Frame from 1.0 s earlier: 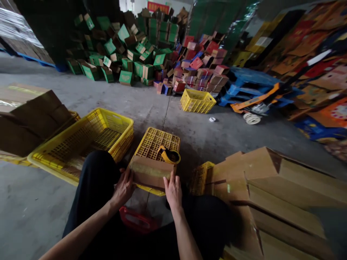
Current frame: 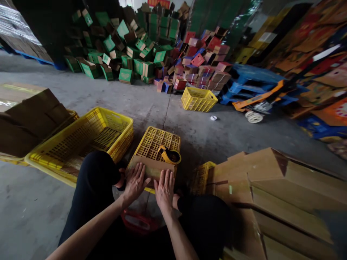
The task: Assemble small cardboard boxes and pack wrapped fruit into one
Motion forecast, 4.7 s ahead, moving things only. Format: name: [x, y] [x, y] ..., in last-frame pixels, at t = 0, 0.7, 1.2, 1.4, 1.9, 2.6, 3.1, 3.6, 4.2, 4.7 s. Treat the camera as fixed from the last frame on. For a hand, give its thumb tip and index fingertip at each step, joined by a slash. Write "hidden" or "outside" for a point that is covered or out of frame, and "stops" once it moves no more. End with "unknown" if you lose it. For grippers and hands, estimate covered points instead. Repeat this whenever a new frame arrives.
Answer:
left hand: [148, 179]/[146, 165] [155, 181]/[157, 170] [144, 181]/[146, 169] [140, 182]/[140, 169] [133, 192]/[134, 180] [128, 174]/[129, 174] [129, 173]/[128, 174] [126, 171]/[129, 171] [135, 189]/[134, 174] [142, 183]/[142, 169]
right hand: [155, 180]/[163, 170] [157, 183]/[160, 169] [153, 180]/[160, 169] [153, 180]/[160, 169] [153, 180]/[160, 169] [153, 180]/[160, 169] [153, 180]/[160, 169] [153, 180]/[160, 169] [153, 180]/[160, 169] [150, 184]/[155, 172]

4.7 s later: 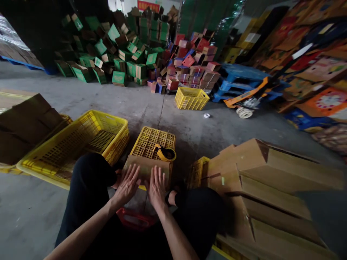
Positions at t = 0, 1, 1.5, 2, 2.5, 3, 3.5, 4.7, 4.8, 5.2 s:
small brown cardboard box: [146, 171] [148, 172] [149, 172] [158, 168] [148, 165] stops
left hand: [138, 180]/[138, 167] [130, 173]/[134, 169] unknown
right hand: [146, 181]/[151, 169] [160, 178]/[171, 170] [164, 179]/[177, 168] [155, 178]/[165, 163] [135, 172]/[134, 165] [149, 173]/[146, 168] [148, 169]/[145, 167] [141, 169]/[137, 158] [143, 173]/[139, 161] [147, 177]/[145, 166]

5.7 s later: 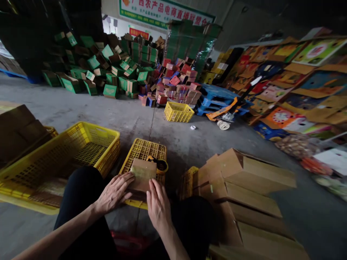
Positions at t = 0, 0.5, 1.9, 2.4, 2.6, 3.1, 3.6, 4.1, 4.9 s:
left hand: [131, 193]/[136, 178] [144, 190]/[146, 173] [135, 189]/[139, 171] [129, 195]/[133, 178] [131, 193]/[134, 177] [129, 196]/[132, 180] [129, 194]/[131, 184] [129, 193]/[133, 179] [148, 196]/[149, 176]
right hand: [148, 192]/[147, 179] [151, 190]/[148, 179] [140, 176]/[139, 166] [139, 182]/[137, 171] [138, 186]/[134, 175] [135, 185]/[131, 178] [126, 178]/[127, 166] [150, 183]/[152, 169] [155, 197]/[154, 180]

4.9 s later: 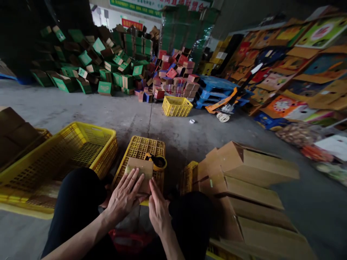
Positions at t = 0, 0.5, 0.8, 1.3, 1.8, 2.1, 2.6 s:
left hand: [145, 196]/[144, 175] [144, 199]/[144, 176] [143, 193]/[144, 175] [142, 177]/[145, 167] [138, 188]/[140, 174] stops
right hand: [152, 196]/[151, 179] [148, 189]/[149, 175] [150, 176]/[149, 164] [148, 178]/[148, 166] [146, 170]/[143, 163] [144, 165]/[141, 168] [153, 155]/[151, 157]

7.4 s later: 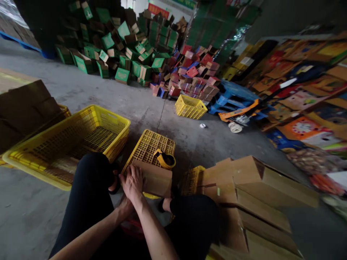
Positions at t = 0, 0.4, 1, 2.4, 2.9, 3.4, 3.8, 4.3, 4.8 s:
left hand: [141, 191]/[145, 179] [143, 196]/[146, 182] [144, 184]/[142, 170] [140, 188]/[139, 174] [134, 184]/[138, 174] [137, 185]/[139, 175] [139, 189]/[139, 176] [140, 190]/[140, 175] [145, 181]/[140, 166]
right hand: [121, 176]/[128, 167] [147, 182]/[152, 172] [164, 186]/[169, 176] [156, 190]/[158, 181] [139, 183]/[138, 173] [160, 193]/[162, 185] [168, 193]/[167, 186] [170, 182]/[169, 177] [162, 183]/[170, 176]

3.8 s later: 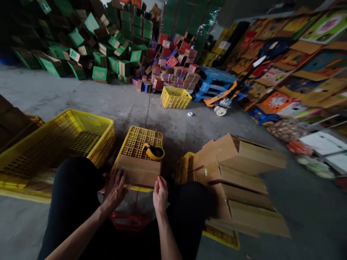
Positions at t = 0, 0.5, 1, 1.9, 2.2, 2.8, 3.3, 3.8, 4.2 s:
left hand: [129, 184]/[127, 171] [131, 185]/[127, 171] [134, 175]/[127, 162] [155, 179]/[157, 169] [155, 184]/[154, 169] [131, 179]/[127, 164] [125, 171]/[126, 165] [118, 165]/[121, 160] [121, 167]/[122, 163]
right hand: [158, 181]/[157, 176] [159, 171]/[158, 167] [152, 174]/[159, 166] [155, 177]/[153, 169] [152, 177]/[155, 167] [148, 176]/[157, 167] [137, 173]/[148, 165] [125, 173]/[127, 162] [119, 180]/[117, 165]

